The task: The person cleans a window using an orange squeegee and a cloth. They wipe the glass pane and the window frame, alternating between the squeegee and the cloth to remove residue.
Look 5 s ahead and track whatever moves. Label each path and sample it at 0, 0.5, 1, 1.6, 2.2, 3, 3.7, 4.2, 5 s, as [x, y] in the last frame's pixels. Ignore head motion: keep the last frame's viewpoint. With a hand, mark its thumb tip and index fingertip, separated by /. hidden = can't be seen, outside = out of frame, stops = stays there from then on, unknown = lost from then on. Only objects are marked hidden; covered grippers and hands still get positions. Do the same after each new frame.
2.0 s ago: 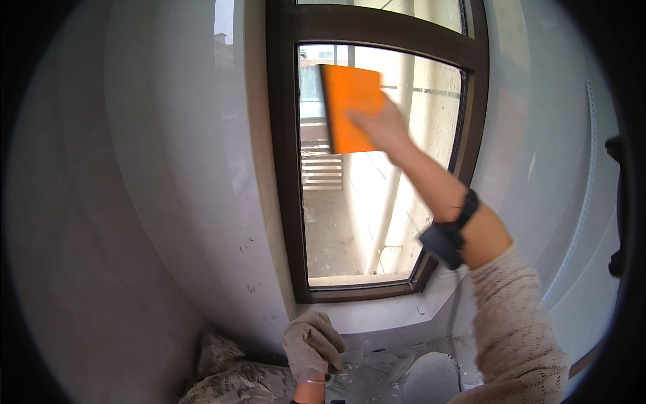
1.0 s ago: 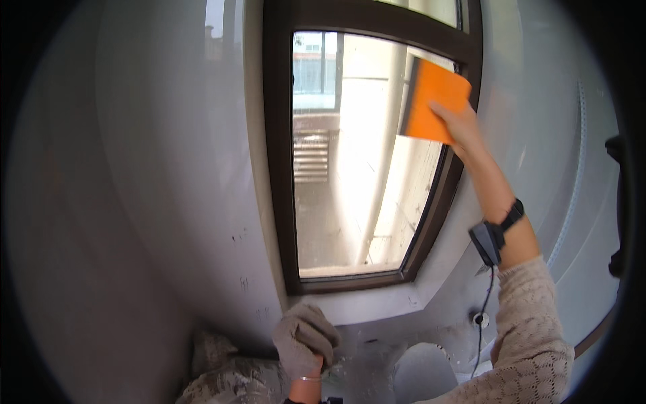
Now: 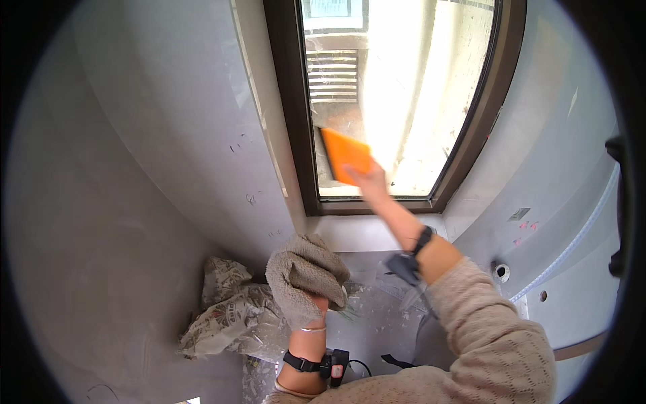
orange scraper squeegee: [344, 156] [342, 183] [367, 183] [371, 91] outside [461, 45] [410, 141] [425, 167] [414, 178]
gray-brown cleaning cloth: [307, 276] [302, 274] [298, 275] [312, 271] [316, 273] [323, 270] [313, 274] [316, 272] hidden
left hand: [278, 263]/[301, 251] [275, 264]/[295, 254] [274, 265]/[297, 264] [287, 252]/[307, 246] [297, 255]/[333, 267] [304, 249]/[328, 257] [282, 269]/[300, 245] [283, 271]/[305, 247] unknown
right hand: [360, 164]/[366, 156] [353, 191]/[361, 185] [354, 191]/[360, 186] [381, 117]/[401, 79] outside [426, 64]/[468, 43] [384, 160]/[416, 136] [392, 180]/[426, 164] [392, 191]/[427, 175]

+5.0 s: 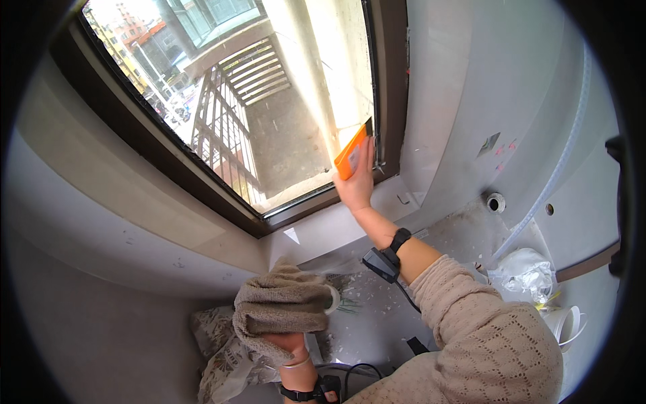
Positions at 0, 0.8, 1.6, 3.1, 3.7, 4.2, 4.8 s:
orange scraper squeegee: [351, 151] [272, 192] [315, 198] [337, 172] [290, 205] [287, 185] [239, 148]
right hand: [333, 175]/[364, 142] [294, 183]/[282, 179] [335, 184]/[322, 185] [352, 169]/[341, 162] [303, 193]/[292, 195] [298, 185]/[294, 176] [245, 160]/[255, 141]

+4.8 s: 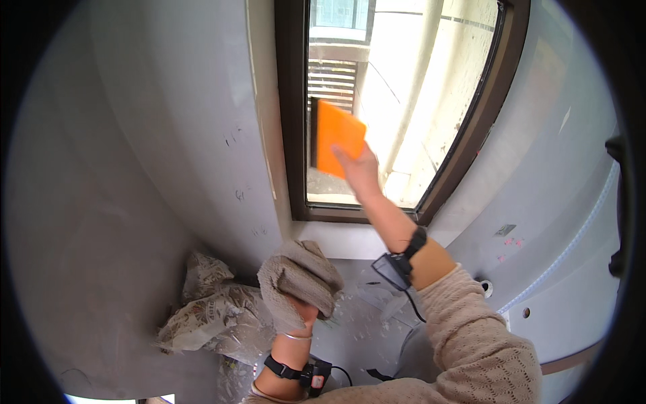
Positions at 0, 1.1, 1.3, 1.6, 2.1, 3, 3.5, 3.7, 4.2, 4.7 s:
orange scraper squeegee: [336, 137] outside [447, 120] [432, 212] [394, 271] [422, 259] [434, 269] [430, 267] [437, 274] [448, 273]
gray-brown cleaning cloth: [300, 281] [309, 279] [325, 199] outside [346, 108] [408, 133] [383, 118] [314, 48] [305, 231] [390, 239]
left hand: [267, 272]/[285, 253] [324, 269]/[325, 270] [342, 188]/[329, 154] [331, 1]/outside [382, 67]/[367, 39] [421, 128]/[420, 112] [407, 116]/[410, 92] [333, 60]/[336, 29] [323, 226]/[317, 223] [408, 239]/[408, 231]
right hand: [338, 149]/[348, 140] [369, 2]/outside [450, 122]/[448, 109] [440, 218]/[438, 206] [402, 276]/[398, 266] [432, 266]/[425, 260] [445, 272]/[440, 265] [443, 271]/[436, 264] [452, 277]/[443, 272] [462, 280]/[456, 272]

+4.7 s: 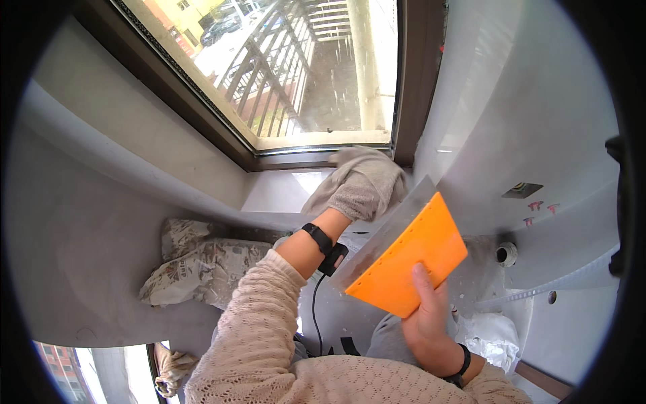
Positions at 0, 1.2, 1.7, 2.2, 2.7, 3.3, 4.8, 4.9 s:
orange scraper squeegee: [402, 251] [387, 275] [387, 267] [384, 264] [399, 259] [403, 275] [392, 254] [392, 254]
gray-brown cleaning cloth: [360, 184] [338, 173] [352, 179] [357, 179] [323, 183] [376, 186] [262, 193] [268, 188]
left hand: [385, 185]/[388, 173] [367, 178]/[362, 162] [375, 187]/[373, 170] [379, 192]/[378, 182] [362, 185]/[360, 176] [397, 188]/[393, 181] [259, 195]/[260, 188] [264, 185]/[263, 183]
right hand: [420, 268]/[419, 250] [392, 298]/[392, 279] [391, 291]/[390, 270] [390, 287]/[390, 268] [406, 281]/[404, 264] [406, 301]/[409, 279] [406, 275]/[411, 253] [407, 275]/[413, 252]

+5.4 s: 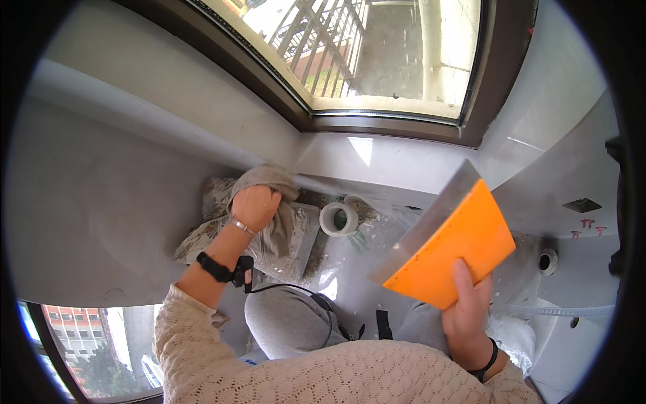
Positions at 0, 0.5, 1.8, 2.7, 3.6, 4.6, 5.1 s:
orange scraper squeegee: [446, 240] [299, 165] [433, 266] [473, 301] [477, 280] [488, 294] [498, 290]
gray-brown cleaning cloth: [266, 199] [204, 219] [326, 157] [449, 168] [461, 187] [453, 184] [466, 97]
left hand: [275, 201]/[271, 201] [181, 227]/[175, 210] [328, 151]/[329, 146] [465, 160]/[466, 148] [477, 172]/[481, 151] [467, 183]/[466, 173] [492, 91]/[491, 61]
right hand: [455, 263]/[462, 238] [303, 167]/[314, 151] [443, 289]/[450, 264] [468, 336]/[487, 306] [477, 314]/[496, 288] [488, 325]/[506, 295] [503, 322]/[517, 288]

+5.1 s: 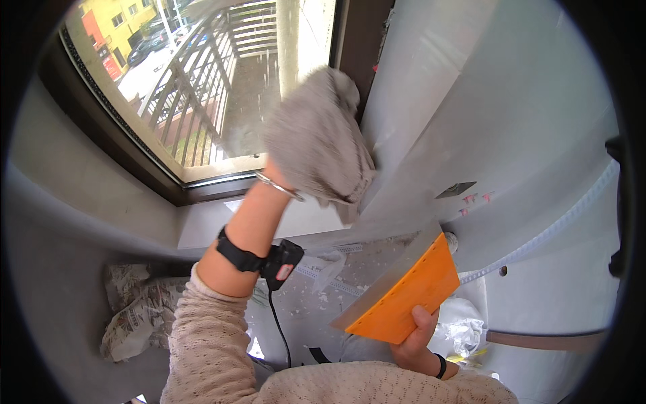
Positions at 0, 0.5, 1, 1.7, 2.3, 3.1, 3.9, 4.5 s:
orange scraper squeegee: [402, 289] [399, 289] [393, 291] [402, 299] [375, 268] [353, 249] [361, 286] [369, 294]
gray-brown cleaning cloth: [320, 141] [309, 247] [295, 222] [346, 189] outside hidden [163, 123] [308, 226]
left hand: [344, 129]/[342, 101] [327, 242]/[321, 227] [316, 226]/[311, 221] [365, 179]/[358, 161] unknown
right hand: [420, 310]/[420, 279] [416, 310]/[417, 282] [416, 311]/[411, 284] [419, 321]/[422, 290] [385, 276]/[389, 255] [361, 271]/[362, 249] [377, 307]/[378, 280] [381, 317]/[388, 292]

